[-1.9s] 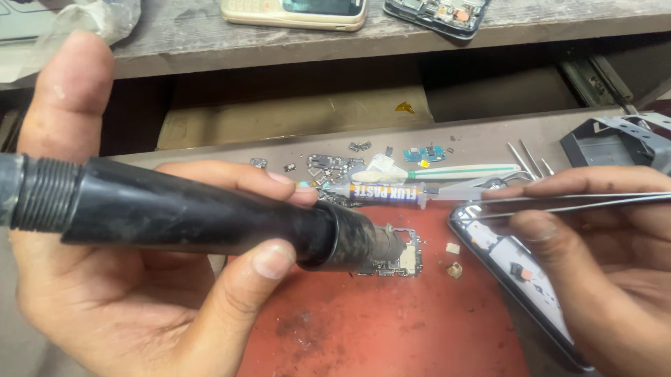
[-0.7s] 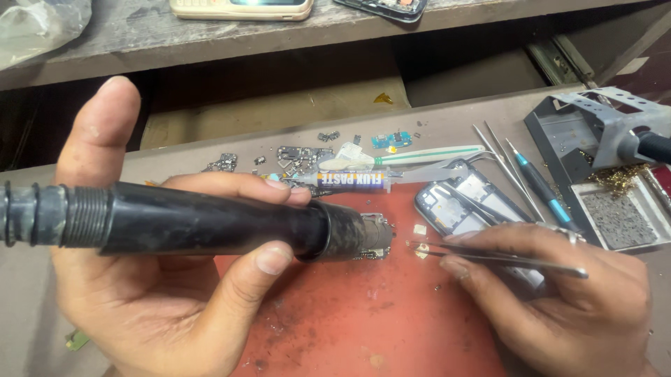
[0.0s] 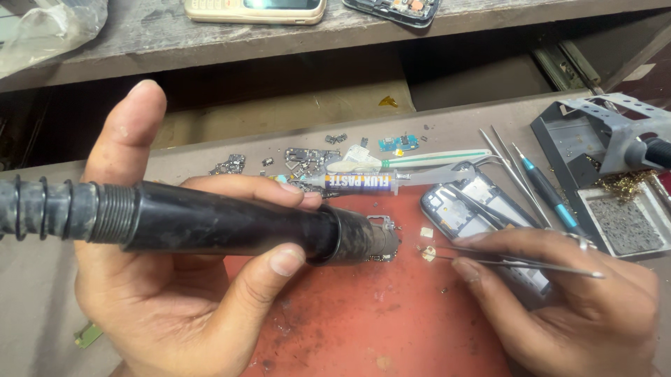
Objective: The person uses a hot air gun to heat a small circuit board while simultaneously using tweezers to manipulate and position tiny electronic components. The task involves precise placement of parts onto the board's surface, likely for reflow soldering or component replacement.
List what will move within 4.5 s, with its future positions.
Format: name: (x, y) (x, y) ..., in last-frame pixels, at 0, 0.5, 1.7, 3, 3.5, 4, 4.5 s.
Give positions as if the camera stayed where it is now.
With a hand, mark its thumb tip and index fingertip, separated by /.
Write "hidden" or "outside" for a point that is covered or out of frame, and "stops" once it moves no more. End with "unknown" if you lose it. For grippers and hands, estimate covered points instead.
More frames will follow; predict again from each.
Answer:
black hot air gun: (231, 224) (232, 224) (237, 227) (238, 227) (216, 219) (129, 191) (133, 199)
straight metal tweezers: (511, 261) (521, 267) (520, 266) (517, 270) (519, 264) (494, 263) (477, 257)
left hand: (293, 230)/(141, 106) (297, 232)/(144, 98) (306, 234)/(155, 91) (307, 232)/(155, 84) (285, 221)/(99, 78) (202, 191)/(97, 116) (214, 199)/outside
right hand: (467, 260)/(479, 234) (470, 253)/(491, 235) (472, 252)/(492, 235) (467, 255)/(490, 238) (474, 257)/(492, 239) (448, 266)/(458, 243) (441, 265)/(456, 237)

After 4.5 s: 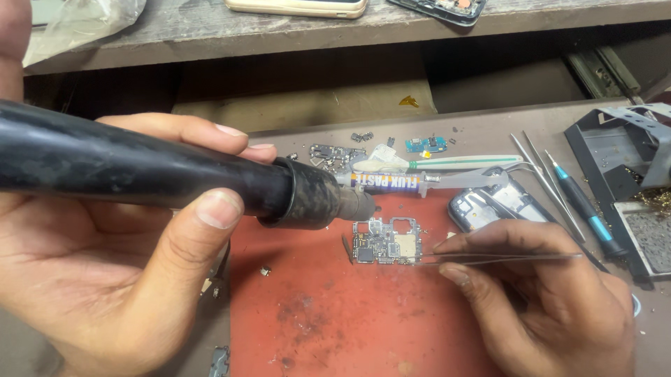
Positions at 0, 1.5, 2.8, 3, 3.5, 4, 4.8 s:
black hot air gun: (147, 170) (183, 185) stops
left hand: (227, 174)/(25, 34) (243, 195)/(135, 108) (246, 193)/(128, 94) (249, 193)/(130, 102) (247, 191)/(135, 106) (247, 190)/(135, 108) (247, 188)/(125, 84)
right hand: (459, 264)/(477, 235) (451, 262)/(461, 245) (453, 261)/(464, 246) (450, 260)/(461, 245) (451, 260)/(463, 248) (451, 259)/(463, 243) (449, 262)/(458, 244)

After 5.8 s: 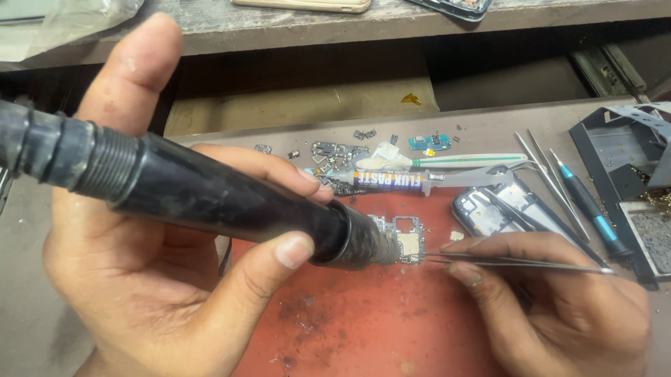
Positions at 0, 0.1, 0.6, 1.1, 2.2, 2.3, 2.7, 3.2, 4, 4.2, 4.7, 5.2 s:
black hot air gun: (241, 206) (239, 205) (186, 173) (196, 180) (207, 186) (207, 188) (205, 182) (204, 181) (202, 182) (203, 181) (227, 190) (252, 204)
straight metal tweezers: (517, 263) (520, 266) (501, 285) (509, 292) (502, 293) (504, 291) (500, 290) (542, 298) (607, 251) (605, 258) (590, 237) (602, 214)
left hand: (296, 218)/(147, 48) (295, 215)/(143, 45) (253, 179)/(91, 46) (262, 185)/(73, 29) (267, 186)/(96, 50) (266, 187)/(97, 48) (263, 186)/(87, 42) (267, 183)/(81, 34) (266, 185)/(85, 41) (269, 184)/(95, 43) (297, 204)/(133, 40) (316, 221)/(170, 41)
right hand: (463, 260)/(473, 245) (466, 261)/(477, 246) (455, 274)/(468, 259) (456, 283)/(468, 266) (452, 282)/(463, 264) (454, 281)/(464, 264) (451, 279)/(465, 262) (480, 287)/(488, 263) (567, 242)/(605, 228) (549, 242)/(549, 228) (527, 253)/(516, 245) (538, 239)/(548, 225)

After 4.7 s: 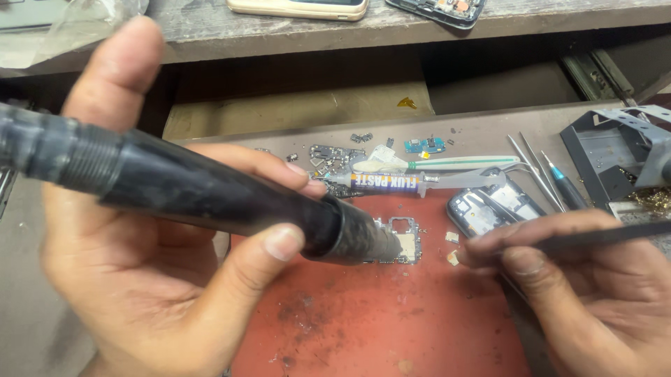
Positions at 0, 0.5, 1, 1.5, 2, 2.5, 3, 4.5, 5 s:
black hot air gun: (224, 198) (249, 212) (251, 215) (245, 209) (253, 212) (247, 210) (228, 201) (247, 210) (233, 206)
straight metal tweezers: (582, 240) (594, 217) (600, 215) (604, 234) (591, 223) (589, 212) (553, 240) (532, 266) (529, 265)
left hand: (293, 211)/(131, 51) (312, 228)/(167, 52) (317, 231)/(175, 59) (307, 224)/(163, 54) (313, 232)/(170, 70) (306, 227)/(164, 66) (295, 214)/(143, 48) (309, 229)/(167, 69) (296, 218)/(149, 66)
right hand: (522, 256)/(510, 248) (532, 242)/(542, 228) (537, 236)/(542, 216) (534, 248)/(564, 227) (527, 248)/(571, 211) (587, 223)/(548, 215) (509, 242)/(505, 229) (489, 272)/(494, 249) (490, 271)/(503, 245)

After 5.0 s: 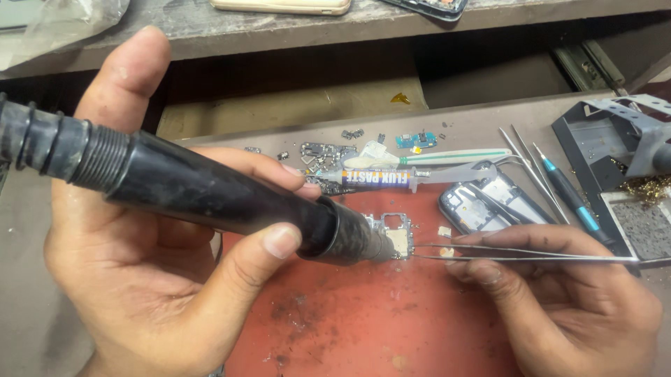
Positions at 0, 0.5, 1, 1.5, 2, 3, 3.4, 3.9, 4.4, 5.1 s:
black hot air gun: (225, 199) (229, 196) (227, 193) (225, 196) (225, 195) (224, 196) (226, 197) (162, 193) (177, 191) (180, 192)
straight metal tweezers: (524, 254) (514, 259) (510, 266) (507, 269) (506, 269) (509, 257) stops
left hand: (289, 210)/(135, 56) (285, 212)/(146, 67) (289, 213)/(146, 69) (285, 212)/(134, 56) (284, 208)/(134, 64) (286, 211)/(128, 62) (284, 214)/(129, 68) (242, 186)/(124, 93) (251, 199)/(128, 107) (255, 199)/(132, 110)
right hand: (485, 261)/(498, 236) (477, 266)/(490, 241) (471, 268)/(479, 246) (469, 273)/(476, 252) (464, 274)/(471, 254) (468, 262)/(474, 242) (465, 263)/(471, 240) (464, 263)/(471, 241) (464, 264)/(470, 243) (466, 257)/(469, 240)

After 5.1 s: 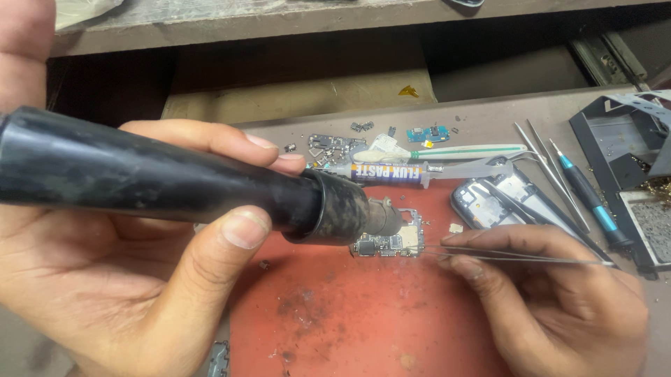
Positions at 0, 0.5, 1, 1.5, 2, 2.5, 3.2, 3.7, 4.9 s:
black hot air gun: (173, 181) (176, 181) (177, 181) (184, 185) (184, 185) (183, 185) (183, 185) (187, 186) (196, 192)
left hand: (252, 189)/(122, 94) (251, 189)/(128, 106) (252, 192)/(122, 92) (260, 182)/(101, 59) (262, 189)/(124, 81) (259, 188)/(119, 73) (265, 182)/(104, 57) (262, 189)/(107, 65) (277, 195)/(70, 22)

